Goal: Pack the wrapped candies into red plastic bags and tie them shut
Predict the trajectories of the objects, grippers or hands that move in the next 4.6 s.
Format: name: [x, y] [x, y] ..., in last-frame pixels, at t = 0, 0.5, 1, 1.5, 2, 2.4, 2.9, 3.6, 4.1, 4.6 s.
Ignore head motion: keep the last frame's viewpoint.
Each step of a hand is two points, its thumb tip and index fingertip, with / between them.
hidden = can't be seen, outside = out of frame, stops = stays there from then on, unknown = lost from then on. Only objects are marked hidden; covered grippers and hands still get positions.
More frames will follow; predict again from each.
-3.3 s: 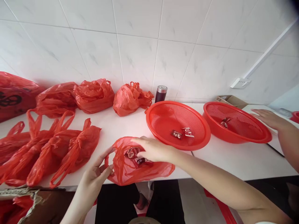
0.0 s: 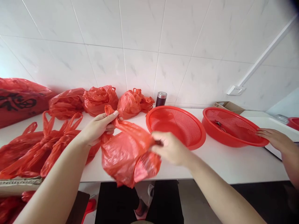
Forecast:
red plastic bag: [130, 154] [138, 140] [145, 158] [145, 155] [132, 168] [131, 170] [133, 164] [135, 164] [138, 159] [136, 156]
left hand: [117, 111]/[118, 120] [146, 120]/[143, 132] [143, 138]/[145, 141] [138, 132]/[144, 129] [113, 150]/[122, 154] [116, 153]/[122, 152] [120, 146]/[122, 146] [120, 152]/[124, 152] [130, 138]/[130, 145] [129, 141]/[128, 146]
right hand: [147, 152]/[150, 153] [153, 125]/[148, 114] [148, 133]/[144, 128] [147, 130]/[148, 141] [140, 152]/[148, 151] [141, 150]/[143, 155] [152, 151]/[153, 159] [145, 154]/[150, 152] [149, 150]/[148, 152] [151, 153]/[150, 155]

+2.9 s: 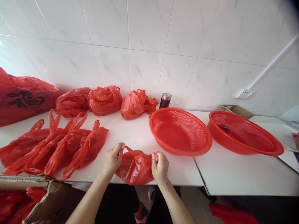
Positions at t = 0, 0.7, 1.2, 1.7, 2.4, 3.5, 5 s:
red plastic bag: [135, 167] [137, 167] [140, 161] [138, 158] [136, 164] [134, 161] outside
left hand: [123, 147]/[125, 147] [122, 153]/[126, 153] [133, 139]/[133, 146] [131, 142]/[130, 147] [108, 145]/[109, 154] [130, 158]/[130, 145] outside
right hand: [155, 154]/[156, 162] [148, 157]/[153, 155] [152, 153]/[151, 154] [153, 155]/[152, 157] [159, 160]/[163, 170] [146, 147]/[142, 153] [127, 164]/[133, 162]

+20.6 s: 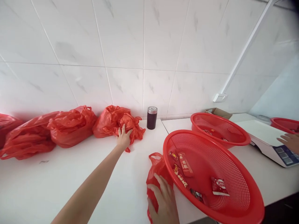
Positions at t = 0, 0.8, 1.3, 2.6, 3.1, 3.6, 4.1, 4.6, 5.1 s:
red plastic bag: [158, 177] [128, 193] [121, 200] hidden [125, 207] [136, 206] [127, 201] [127, 205] [126, 202]
crumpled bunch of red plastic bags: [131, 128] [133, 136] stops
handful of red wrapped candies: [184, 164] [184, 164] [184, 164] [181, 168] [172, 158] [177, 141] [134, 188] [141, 187] [141, 187]
red and white candy packet: [220, 186] [220, 186] [220, 186] [220, 186] [220, 186] [220, 186] [220, 186] [220, 186] [194, 185]
left hand: [130, 137]/[132, 129] [123, 191]/[124, 188] [101, 213]/[104, 204] unknown
right hand: [153, 198]/[148, 187] [148, 208]/[144, 214] [134, 209]/[131, 211] [187, 188]/[172, 154] [175, 164]/[170, 152] [173, 155]/[167, 142] [147, 182]/[127, 176] [189, 167]/[182, 154] [204, 202]/[186, 179]

